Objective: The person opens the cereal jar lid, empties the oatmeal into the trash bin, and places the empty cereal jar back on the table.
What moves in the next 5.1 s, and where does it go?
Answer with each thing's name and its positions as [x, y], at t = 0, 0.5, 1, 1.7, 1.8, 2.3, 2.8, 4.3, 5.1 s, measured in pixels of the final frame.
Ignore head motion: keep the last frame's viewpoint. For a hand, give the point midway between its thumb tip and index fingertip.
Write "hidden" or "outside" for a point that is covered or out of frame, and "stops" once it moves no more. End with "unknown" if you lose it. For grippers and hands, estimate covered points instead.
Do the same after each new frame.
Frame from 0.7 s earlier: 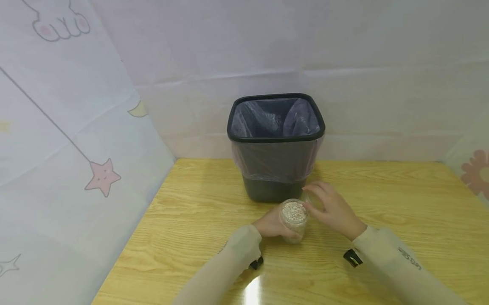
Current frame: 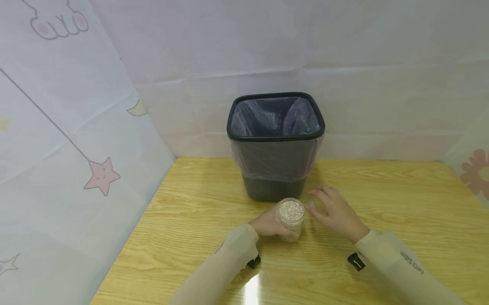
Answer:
clear jar of oatmeal: [291, 219] [291, 219] [290, 219] [291, 219] [291, 219] [291, 219] [290, 219] [282, 216] [273, 218]
clear round jar lid: [319, 202] [316, 206] [315, 210] [314, 218] [314, 219] [314, 222] [315, 224] [322, 228] [322, 228]
left hand: [304, 221] [305, 221] [304, 221] [304, 221] [304, 221] [304, 221] [304, 221] [296, 218] [286, 220]
right hand: [314, 202] [314, 206] [314, 212] [311, 221] [311, 222] [311, 229] [311, 229] [328, 175] [333, 121]

